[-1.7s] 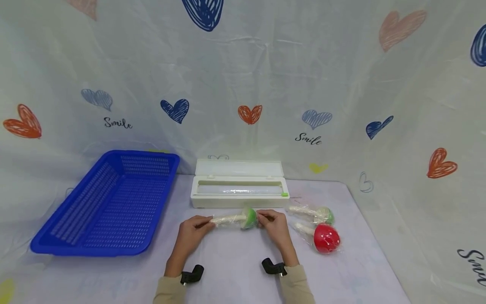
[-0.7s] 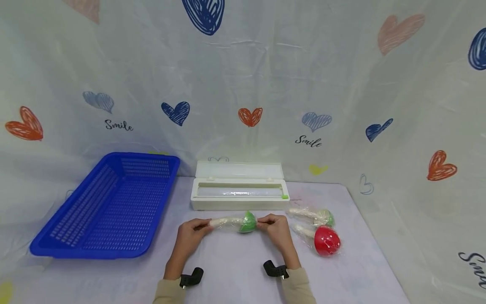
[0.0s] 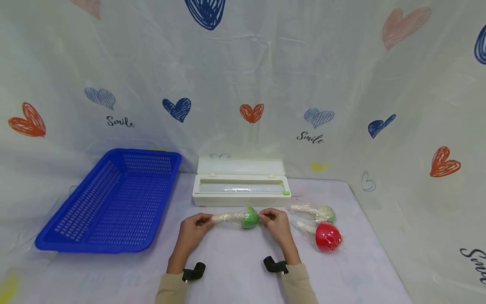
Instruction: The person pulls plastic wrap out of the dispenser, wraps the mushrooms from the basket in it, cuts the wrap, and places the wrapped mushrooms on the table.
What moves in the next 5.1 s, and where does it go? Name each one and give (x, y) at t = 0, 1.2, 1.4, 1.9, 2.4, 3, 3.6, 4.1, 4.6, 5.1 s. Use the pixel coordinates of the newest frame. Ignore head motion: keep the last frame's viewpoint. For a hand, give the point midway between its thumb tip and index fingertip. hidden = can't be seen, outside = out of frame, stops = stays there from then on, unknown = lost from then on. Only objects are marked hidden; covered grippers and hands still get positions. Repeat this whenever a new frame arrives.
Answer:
wrapped green-capped mushroom: (239, 218) (241, 217) (247, 222) (288, 245) (326, 263) (323, 275) stops
left hand: (211, 222) (213, 222) (220, 223) (260, 235) (293, 259) (238, 201) (216, 189) (215, 184) stops
right hand: (257, 218) (257, 214) (264, 222) (305, 251) (346, 269) (322, 222) (266, 188) (246, 187) (262, 191) (265, 186)

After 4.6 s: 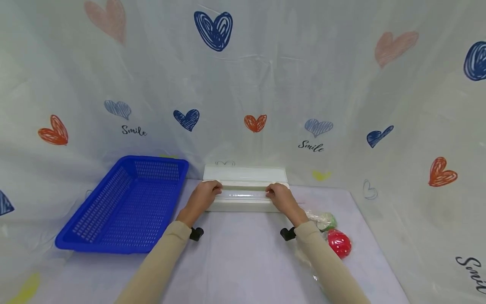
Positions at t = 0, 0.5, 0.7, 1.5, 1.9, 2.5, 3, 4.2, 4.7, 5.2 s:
right hand: (265, 197) (268, 193) (268, 191) (270, 193) (270, 193) (271, 195) (273, 196) (275, 188) stops

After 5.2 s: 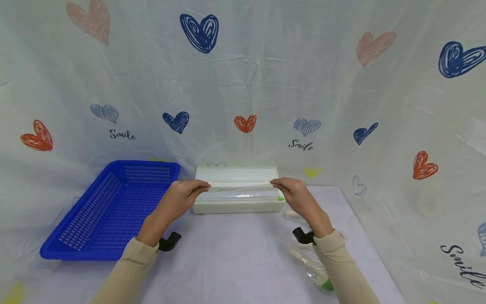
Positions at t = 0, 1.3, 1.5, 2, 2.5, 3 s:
clear plastic wrap sheet: (240, 188) (241, 207) (241, 208) (239, 218) (238, 240) hidden
left hand: (205, 190) (201, 220) (201, 224) (202, 239) (204, 268) unknown
right hand: (271, 187) (276, 213) (277, 216) (274, 229) (267, 252) unknown

